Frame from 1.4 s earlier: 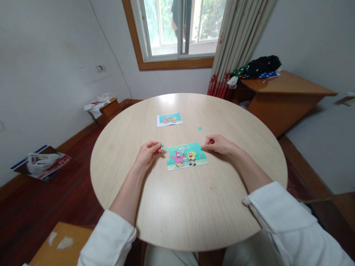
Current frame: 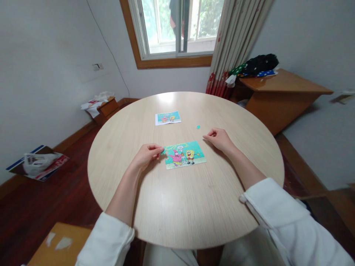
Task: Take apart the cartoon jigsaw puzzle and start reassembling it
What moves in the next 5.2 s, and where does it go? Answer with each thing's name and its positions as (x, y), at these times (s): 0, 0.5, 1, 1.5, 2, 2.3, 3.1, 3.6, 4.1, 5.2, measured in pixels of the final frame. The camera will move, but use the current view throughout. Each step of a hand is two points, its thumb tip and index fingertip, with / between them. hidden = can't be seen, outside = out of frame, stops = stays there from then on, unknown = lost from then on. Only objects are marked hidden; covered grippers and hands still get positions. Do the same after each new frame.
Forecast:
left hand: (166, 150)/(162, 152) (166, 151)/(164, 154) (166, 149)/(165, 151) (166, 150)/(166, 152) (166, 150)/(165, 152) (166, 150)/(166, 152) (164, 146)/(164, 151) (166, 150)/(164, 150) (162, 149)/(167, 150) (158, 148)/(163, 149)
right hand: (202, 136)/(208, 138) (202, 137)/(208, 139) (202, 137)/(208, 139) (203, 138)/(207, 139) (202, 138)/(208, 139) (202, 138)/(207, 139) (203, 138)/(207, 139) (203, 138)/(207, 139) (203, 137)/(208, 139) (199, 132)/(198, 125)

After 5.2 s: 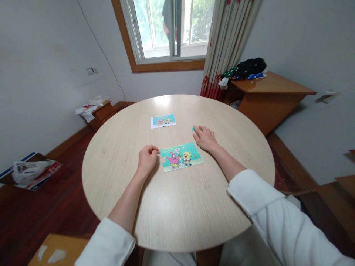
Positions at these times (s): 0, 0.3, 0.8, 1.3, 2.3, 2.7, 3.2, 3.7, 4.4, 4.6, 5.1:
teal puzzle piece: (194, 129) (194, 131) (195, 132) (195, 134) (192, 132) (178, 145) (170, 151) (169, 155) (164, 158) (164, 160) (163, 161)
left hand: (154, 151)/(159, 152) (154, 151)/(159, 152) (153, 151)/(158, 152) (152, 151)/(157, 152) (153, 152)/(158, 152) (158, 151)/(162, 151) (171, 153)/(168, 154) (171, 155)/(168, 154) (165, 157)/(164, 157) stops
right hand: (194, 134)/(193, 127) (194, 133)/(192, 131) (197, 134)/(193, 133) (195, 134)/(196, 133) (193, 132)/(193, 133) (177, 143)/(176, 144) (170, 150)/(171, 151) (167, 154)/(168, 155) (171, 148)/(171, 149) stops

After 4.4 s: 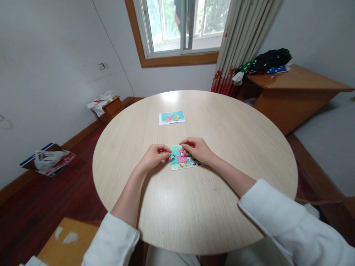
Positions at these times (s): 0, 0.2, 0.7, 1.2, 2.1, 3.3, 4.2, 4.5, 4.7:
left hand: (173, 155)/(171, 155) (173, 157)/(170, 156) (173, 157)/(170, 156) (172, 156)/(171, 157) (172, 157)/(170, 159) (163, 149)/(166, 150) (162, 152)/(168, 150) stops
right hand: (179, 146)/(179, 147) (179, 146)/(179, 147) (181, 147)/(179, 147) (179, 147)/(179, 148) (179, 148)/(178, 149) (192, 139)/(189, 139) (202, 141)/(204, 147) stops

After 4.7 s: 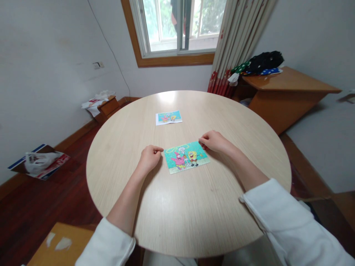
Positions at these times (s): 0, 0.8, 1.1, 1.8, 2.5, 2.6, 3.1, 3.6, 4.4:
SpongeBob jigsaw puzzle: (186, 157) (186, 158) (186, 158) (186, 157) (185, 157) (185, 157) (182, 152) (178, 147) (176, 146)
left hand: (158, 153)/(163, 150) (160, 152)/(165, 151) (162, 150)/(165, 149) (168, 149)/(167, 143) (163, 151)/(166, 149) (163, 150)/(166, 149) (155, 144)/(159, 143) (168, 148)/(164, 139) (174, 150)/(166, 141)
right hand: (200, 141)/(200, 147) (201, 141)/(200, 147) (201, 141)/(200, 146) (201, 141)/(200, 147) (200, 139)/(198, 145) (196, 138)/(193, 141) (168, 159)/(168, 146) (176, 142)/(176, 131) (178, 145)/(181, 134)

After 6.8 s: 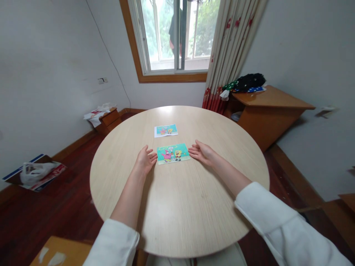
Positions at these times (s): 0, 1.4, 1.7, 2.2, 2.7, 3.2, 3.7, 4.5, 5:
left hand: (147, 147)/(154, 149) (152, 150)/(154, 148) (173, 161)/(166, 152) (174, 161)/(166, 153) (173, 159)/(166, 153) (172, 158)/(166, 153) (176, 165)/(180, 167) (153, 157)/(169, 146) (151, 156)/(165, 145)
right hand: (197, 141)/(189, 145) (184, 150)/(185, 149) (183, 150)/(183, 149) (182, 149)/(182, 149) (177, 151)/(179, 149) (177, 152)/(177, 152) unknown

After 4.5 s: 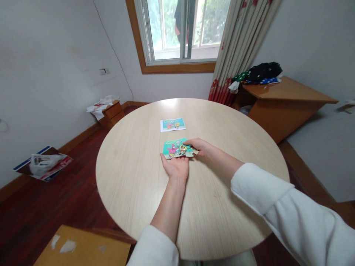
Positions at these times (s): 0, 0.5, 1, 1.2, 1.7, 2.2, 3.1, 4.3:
SpongeBob jigsaw puzzle: (179, 149) (179, 146) (179, 146) (179, 146) (180, 145) (181, 147) (176, 142) (168, 123)
small chunk of puzzle pieces: hidden hidden hidden hidden hidden hidden (197, 143) (189, 150)
left hand: (161, 152)/(178, 141) (159, 152)/(173, 140) (160, 149)/(171, 141) (158, 150)/(170, 139) (164, 145)/(171, 135) (168, 144)/(174, 134) (159, 141)/(173, 134) (151, 121)/(164, 113)

